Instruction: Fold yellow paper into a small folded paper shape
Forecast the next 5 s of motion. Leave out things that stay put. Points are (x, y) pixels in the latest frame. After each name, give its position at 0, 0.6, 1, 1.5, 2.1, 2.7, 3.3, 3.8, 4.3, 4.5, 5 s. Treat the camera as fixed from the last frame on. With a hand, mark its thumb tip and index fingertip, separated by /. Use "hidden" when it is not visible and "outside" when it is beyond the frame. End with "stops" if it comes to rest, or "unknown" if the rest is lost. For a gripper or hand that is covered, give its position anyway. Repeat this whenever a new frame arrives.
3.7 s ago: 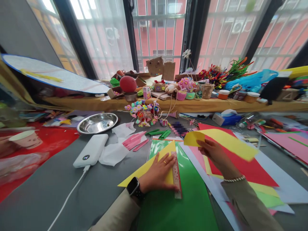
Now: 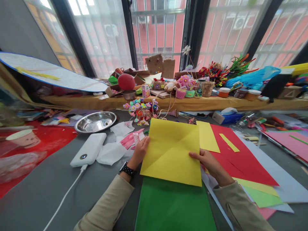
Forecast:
square yellow paper: (172, 151) (181, 159) (186, 141) (175, 144) (173, 149) (177, 147) (169, 149) (166, 146) (178, 166) (180, 175) (182, 173)
left hand: (150, 138)/(154, 141) (158, 146)/(160, 137) (157, 139)/(150, 133) (158, 136)/(161, 134) (157, 141)/(159, 139) (159, 140)/(162, 139) (159, 137)/(164, 137) (166, 142)/(165, 135) (176, 156)/(180, 150) (181, 165)/(184, 158) (180, 157)/(179, 146)
right hand: (191, 153)/(187, 151) (198, 146)/(194, 144) (202, 145)/(200, 140) (193, 147)/(193, 142) (192, 148)/(191, 145) (195, 147)/(196, 146) (185, 159)/(177, 147) (174, 186)/(169, 154) (193, 146)/(183, 141) (186, 150)/(182, 147) (187, 150)/(186, 145)

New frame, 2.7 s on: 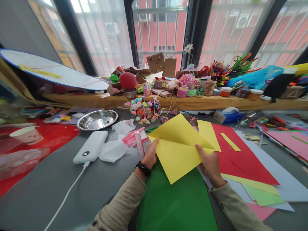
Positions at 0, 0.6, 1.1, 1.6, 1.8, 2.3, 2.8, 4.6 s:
square yellow paper: (179, 145) (171, 147) (168, 144) (180, 164) (181, 172) (184, 171) (185, 176) (188, 183)
left hand: (161, 139)/(164, 137) (161, 135)/(166, 136) (168, 140)/(167, 133) (179, 154)/(181, 148) (183, 162)/(186, 156) (182, 155)/(181, 144) (179, 150)/(177, 143) (176, 148)/(175, 149)
right hand: (197, 146)/(198, 145) (187, 157)/(179, 145) (176, 183)/(171, 152) (195, 144)/(185, 140) (188, 148)/(183, 145) (189, 148)/(188, 143) (185, 154)/(185, 144) (187, 153)/(186, 145)

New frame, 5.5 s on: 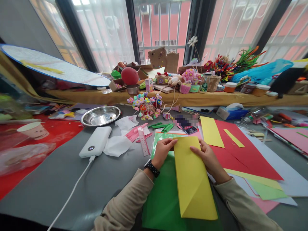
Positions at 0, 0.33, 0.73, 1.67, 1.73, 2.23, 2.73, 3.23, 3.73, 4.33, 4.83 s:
square yellow paper: (193, 175) (193, 175) (194, 171) (193, 159) (193, 159) (193, 159) (193, 158) (192, 161) (196, 169) (193, 175) (195, 176)
left hand: (178, 140)/(178, 142) (178, 140)/(179, 142) (183, 145)/(181, 148) (182, 144)/(180, 147) (182, 145)/(180, 147) (182, 144)/(181, 147) (182, 144)/(181, 147) (180, 143)/(179, 145) (184, 148)/(182, 151) (179, 142)/(177, 143) (179, 142)/(177, 143)
right hand: (192, 147)/(191, 139) (192, 147)/(191, 140) (195, 144)/(196, 138) (191, 150)/(190, 145) (191, 150)/(190, 145) (191, 150)/(190, 145) (191, 150)/(190, 144) (191, 151)/(189, 146) (198, 145)/(195, 143) (193, 149)/(190, 146) (195, 146)/(192, 146)

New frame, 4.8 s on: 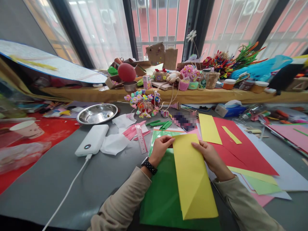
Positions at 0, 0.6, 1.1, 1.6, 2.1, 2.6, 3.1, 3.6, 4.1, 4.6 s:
square yellow paper: (193, 173) (193, 176) (196, 176) (197, 177) (198, 179) (193, 170) (192, 166) (194, 162) (194, 158) (187, 143)
left hand: (176, 140)/(175, 140) (177, 140)/(176, 141) (179, 143)/(178, 145) (180, 143)/(178, 146) (181, 144)/(179, 147) (176, 140)/(175, 141) (176, 139)/(175, 140) (181, 144)/(179, 146) (181, 146)/(179, 148) (174, 138)/(173, 139)
right hand: (193, 144)/(189, 143) (197, 141)/(198, 143) (199, 139)/(200, 139) (199, 139)/(202, 140) (202, 138)/(202, 139) (194, 144)/(191, 142) (193, 145)/(190, 143) (197, 142)/(195, 139) (198, 140)/(196, 138) (196, 142)/(193, 141)

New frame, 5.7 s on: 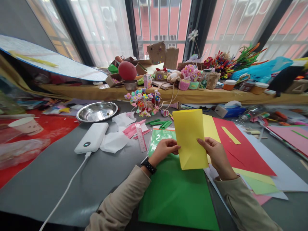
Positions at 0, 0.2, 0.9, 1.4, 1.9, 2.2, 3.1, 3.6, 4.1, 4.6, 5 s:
square yellow paper: (190, 139) (189, 139) (186, 134) (188, 131) (189, 128) (183, 122) (184, 125) (188, 127) (182, 125) (187, 136) (188, 137)
left hand: (182, 147)/(181, 147) (181, 146)/(180, 147) (178, 142)/(177, 143) (182, 146)/(179, 148) (184, 151)/(181, 152) (181, 146)/(179, 146) (176, 140)/(176, 141) (178, 141)/(177, 142) (173, 137)/(173, 138) (178, 141)/(177, 144) (177, 140)/(177, 143)
right hand: (199, 140)/(199, 142) (199, 141)/(197, 141) (196, 142)/(194, 143) (198, 141)/(198, 144) (198, 140)/(198, 141) (196, 142)/(194, 141) (197, 140)/(196, 141) (198, 140)/(197, 142) (194, 145)/(195, 147) (200, 139)/(198, 139) (199, 140)/(198, 140)

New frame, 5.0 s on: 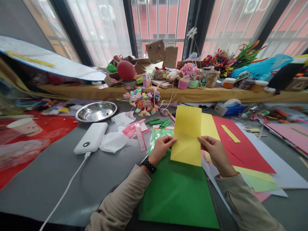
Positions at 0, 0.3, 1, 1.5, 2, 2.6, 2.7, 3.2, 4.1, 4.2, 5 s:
square yellow paper: (187, 135) (185, 137) (187, 142) (187, 147) (188, 149) (186, 143) (187, 143) (187, 137) (184, 134) (182, 138) (194, 159)
left hand: (177, 139)/(176, 142) (174, 137)/(173, 139) (175, 138)/(175, 139) (177, 140)/(176, 142) (178, 141)/(177, 144) (175, 139)/(175, 140) (176, 139)/(176, 139) (176, 138)/(175, 140) (174, 137)/(173, 139) (171, 135)/(172, 136) (178, 140)/(176, 142)
right hand: (199, 138)/(198, 139) (198, 138)/(195, 140) (200, 138)/(197, 140) (200, 138)/(199, 142) (200, 138)/(200, 140) (198, 140)/(198, 140) (198, 140)/(199, 141) (196, 142)/(197, 143) (196, 142)/(193, 143) (194, 144)/(192, 146) (198, 139)/(196, 141)

